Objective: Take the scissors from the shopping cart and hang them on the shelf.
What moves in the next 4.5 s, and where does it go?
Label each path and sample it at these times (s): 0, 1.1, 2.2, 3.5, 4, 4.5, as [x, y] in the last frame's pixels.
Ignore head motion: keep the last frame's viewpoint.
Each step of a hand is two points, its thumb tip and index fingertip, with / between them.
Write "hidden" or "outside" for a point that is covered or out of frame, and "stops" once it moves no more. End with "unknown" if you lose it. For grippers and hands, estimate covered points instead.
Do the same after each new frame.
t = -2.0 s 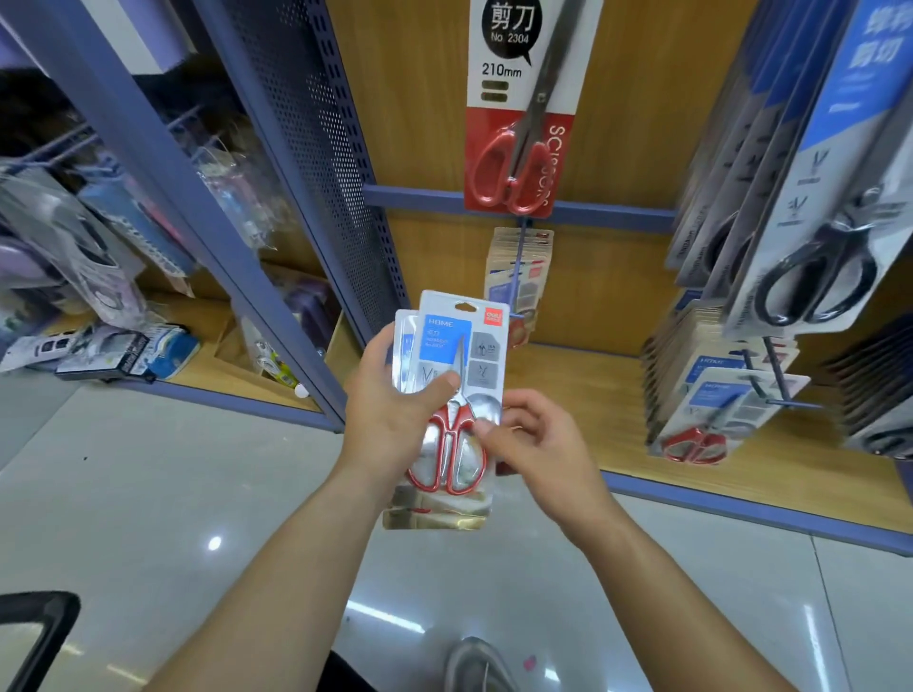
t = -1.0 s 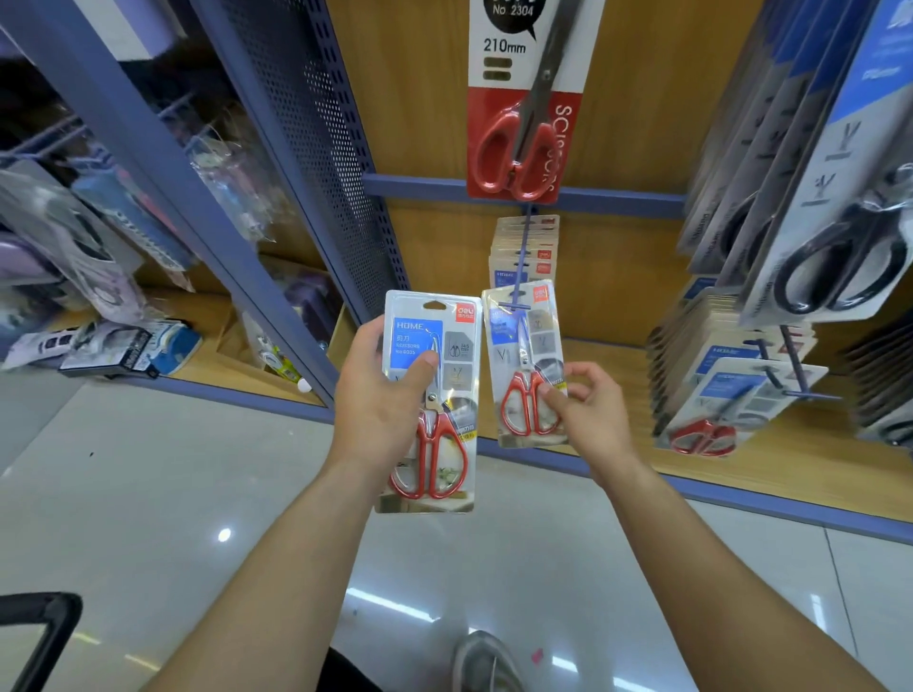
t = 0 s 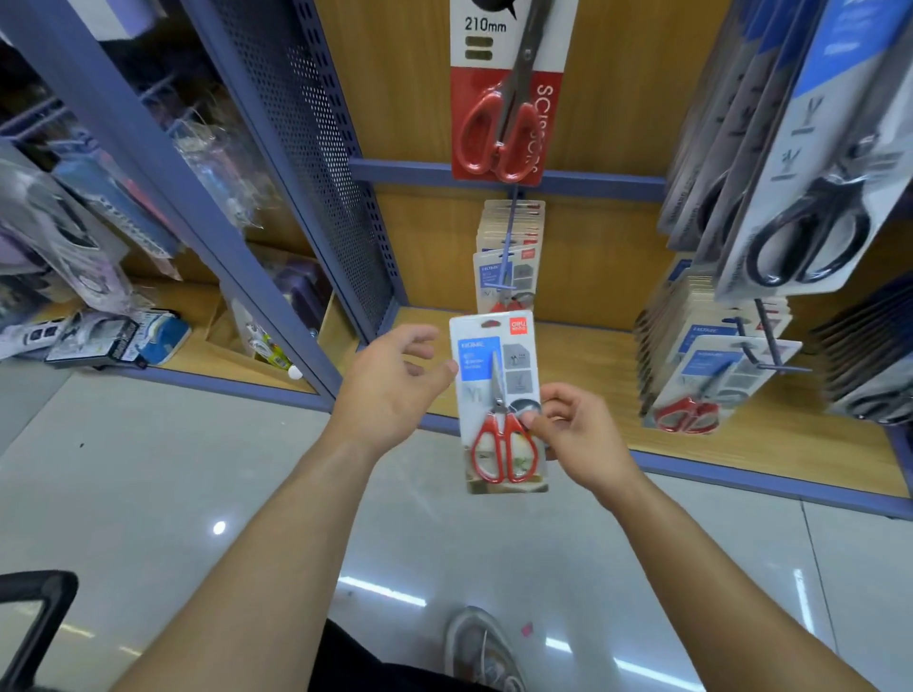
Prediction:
red-handled scissors pack: [499, 402] [504, 298] stops
left hand: [453, 355]/[437, 327] [454, 358]/[441, 340] outside outside outside outside
right hand: [519, 414]/[519, 405] [511, 412]/[523, 402] outside outside outside outside

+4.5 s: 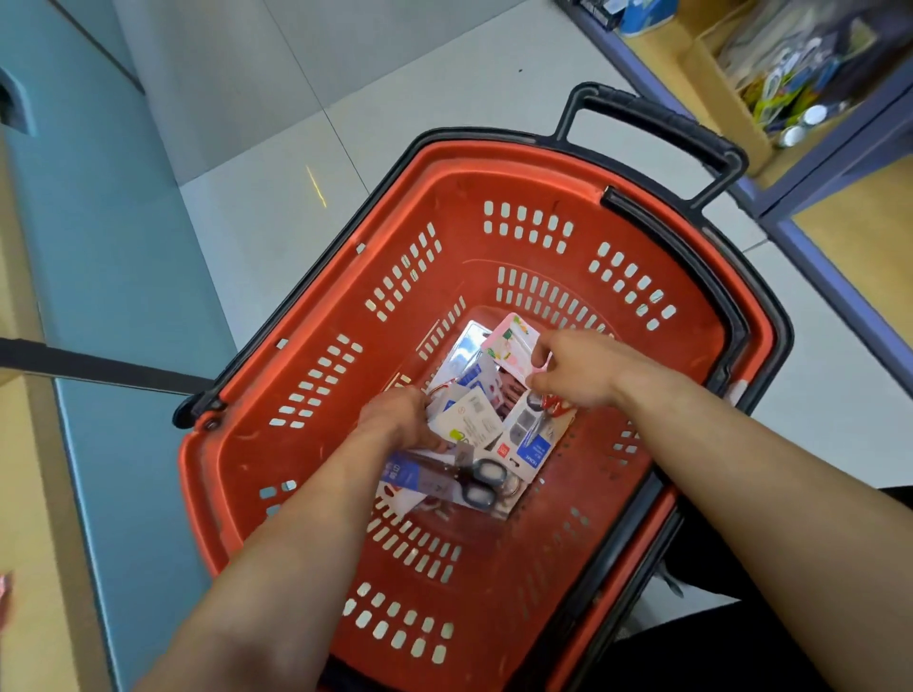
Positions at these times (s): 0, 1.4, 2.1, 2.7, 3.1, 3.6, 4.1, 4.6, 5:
blue-handled scissors pack: [447, 477] [646, 322] [840, 273] [711, 355] [736, 346] outside hidden outside outside
red-handled scissors pack with green sticker: [468, 422] [549, 261] [569, 330] [555, 322] [573, 309] [774, 243] outside outside [880, 199]
red-handled scissors pack: hidden [460, 210] [477, 222] [507, 200] hidden hidden hidden hidden hidden
left hand: [452, 448]/[432, 426] [539, 255]/[514, 207] [536, 287]/[526, 243] [568, 268]/[562, 218] [620, 256]/[568, 123] [860, 170]/outside outside outside outside
right hand: [525, 378]/[535, 364] [620, 265]/[649, 216] [768, 217]/[792, 165] [635, 288]/[663, 221] [644, 279]/[664, 225] outside outside outside outside

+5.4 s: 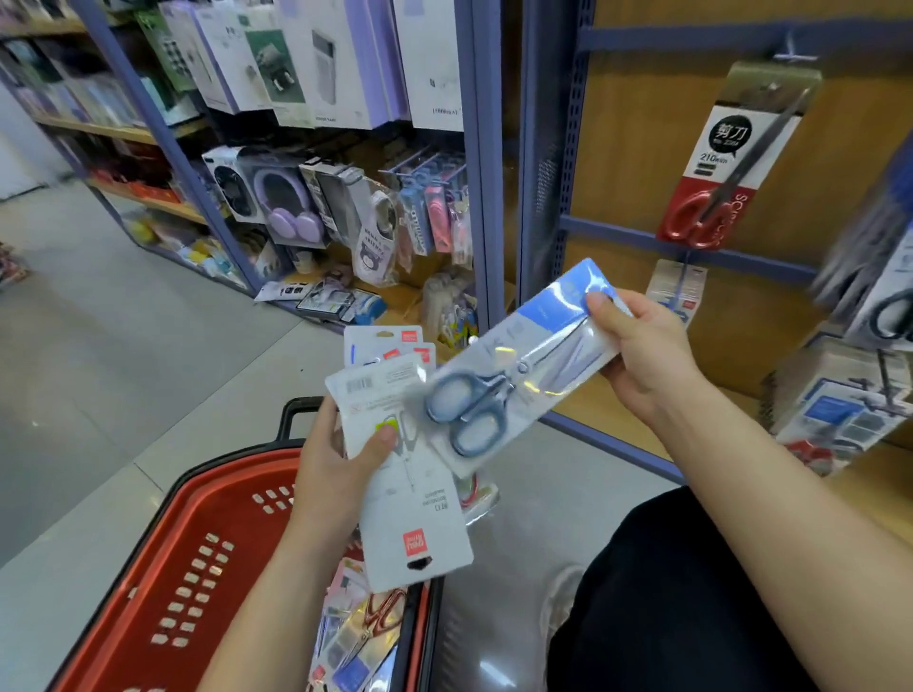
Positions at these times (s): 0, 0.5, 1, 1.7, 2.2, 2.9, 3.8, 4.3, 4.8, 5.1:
blue-handled scissors pack: [521, 367] [526, 474] [582, 401] outside outside outside outside stops
red-handled scissors pack with green sticker: [399, 471] [431, 468] [499, 407] [778, 357] [769, 358] [773, 365] [797, 371] [844, 357] outside [867, 337]
red-handled scissors pack: hidden hidden hidden hidden [838, 373] [847, 387] [787, 347] [757, 327] [768, 376] [794, 390]
red-handled scissors pack: hidden hidden hidden hidden hidden hidden hidden [793, 257] [777, 274] [795, 273]
red-handled scissors pack: hidden hidden hidden hidden hidden hidden hidden [811, 238] [801, 256] [814, 255]
left hand: [392, 431]/[375, 392] [450, 426]/[424, 357] [530, 357]/[497, 294] [790, 307]/[769, 250] [779, 313]/[767, 258] [789, 323]/[774, 274] [766, 296]/[781, 276] [769, 310]/[769, 285] [755, 328]/[750, 290] [789, 345]/[791, 303]
right hand: [583, 300]/[580, 299] [494, 355]/[510, 363] [589, 371]/[610, 357] outside outside outside [815, 379]/[866, 343] [879, 366]/[866, 373] outside [856, 361]/[870, 361]

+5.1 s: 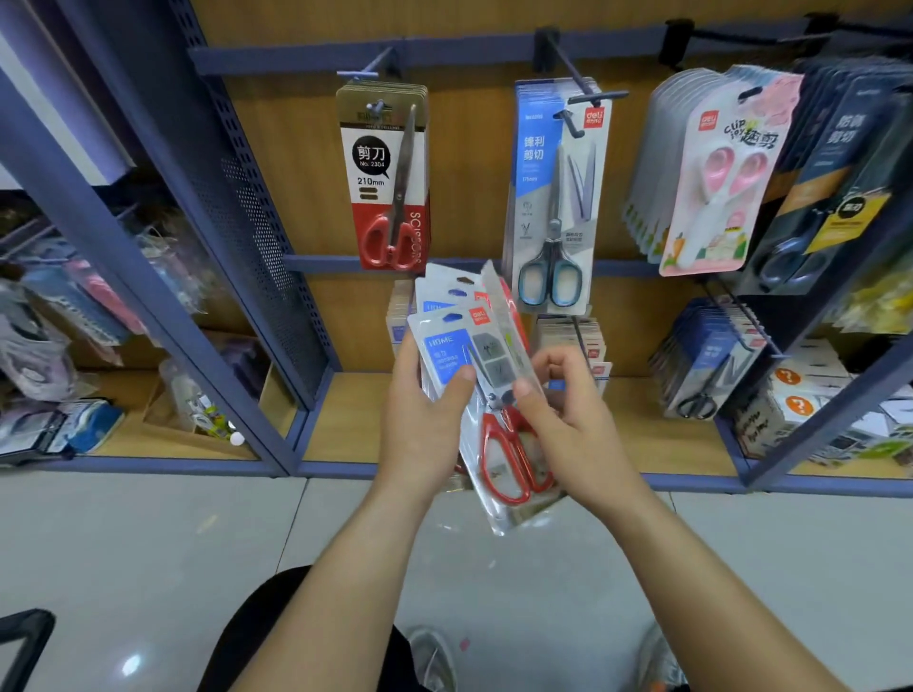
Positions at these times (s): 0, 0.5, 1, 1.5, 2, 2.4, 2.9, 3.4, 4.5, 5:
red-handled scissors pack with green sticker: [514, 350] [524, 393] [563, 407] [557, 352] [557, 456] [552, 433] [568, 447] [571, 508] [423, 381] [420, 359]
red-handled scissors pack: [482, 417] [479, 430] [483, 446] [460, 414] [482, 458] [487, 448] [491, 468] [440, 513] [365, 432] [365, 431]
red-handled scissors pack: [445, 297] hidden hidden hidden hidden hidden hidden [434, 407] [355, 353] [355, 351]
red-handled scissors pack: [454, 275] hidden hidden hidden hidden hidden hidden [438, 388] [358, 339] [357, 337]
left hand: [465, 371]/[454, 328] [473, 366]/[449, 308] [475, 381]/[461, 325] [436, 365]/[426, 314] [507, 409]/[492, 336] [499, 393]/[476, 328] [477, 416]/[476, 358] [429, 456]/[425, 416] [353, 391]/[344, 362] [352, 388]/[335, 356]
right hand: [513, 376]/[523, 373] [516, 395]/[544, 345] [561, 420]/[552, 346] [637, 353]/[644, 345] [554, 344]/[566, 336] [572, 342]/[591, 333] [564, 464]/[576, 435] [572, 519]/[580, 514] [431, 397]/[440, 400] [420, 368]/[429, 384]

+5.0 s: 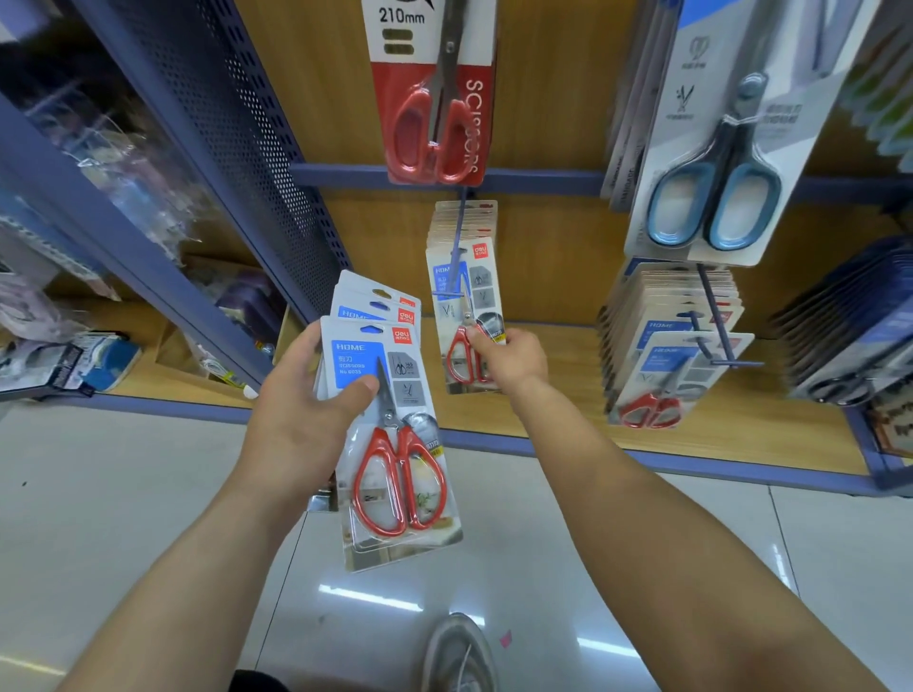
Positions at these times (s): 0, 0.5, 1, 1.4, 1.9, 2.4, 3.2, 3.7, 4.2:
red-handled scissors pack: [389, 439] [429, 442] [468, 474] [510, 407] [470, 326] [456, 307] [456, 307] hidden hidden
red-handled scissors pack: [377, 307] [410, 301] [361, 439] [336, 404] [360, 384] [372, 370] [471, 358] [458, 309] hidden
red-handled scissors pack: [379, 287] [408, 281] [397, 293] [343, 284] [367, 262] [356, 294] [338, 344] [360, 341] [449, 399]
left hand: [372, 364]/[348, 315] [407, 366]/[390, 317] [385, 412]/[368, 353] [338, 371]/[317, 325] [360, 356]/[341, 324] [373, 361]/[353, 328] [328, 340]/[314, 326] [347, 338]/[335, 334] [391, 374]/[369, 357]
right hand: [467, 324]/[477, 344] [446, 424]/[458, 403] [462, 490]/[487, 445] [510, 426]/[520, 403] [475, 341]/[487, 338] [389, 405]/[406, 383] [482, 374]/[490, 359] [476, 348]/[486, 345] [465, 424]/[465, 394]

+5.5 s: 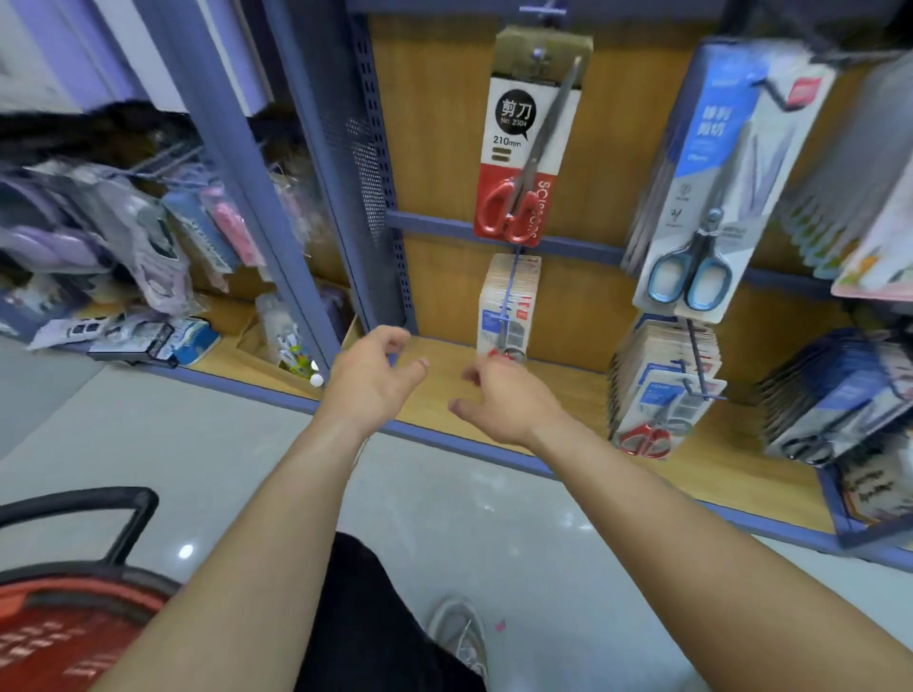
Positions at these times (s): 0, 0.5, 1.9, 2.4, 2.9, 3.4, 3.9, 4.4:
bunch of red-handled scissors packs: hidden outside outside outside outside outside [12, 687] [208, 588]
left hand: [428, 355]/[409, 332] outside outside outside outside outside outside outside
right hand: [451, 401]/[466, 373] outside outside outside outside outside outside/[30, 653] [139, 610]/[184, 578]

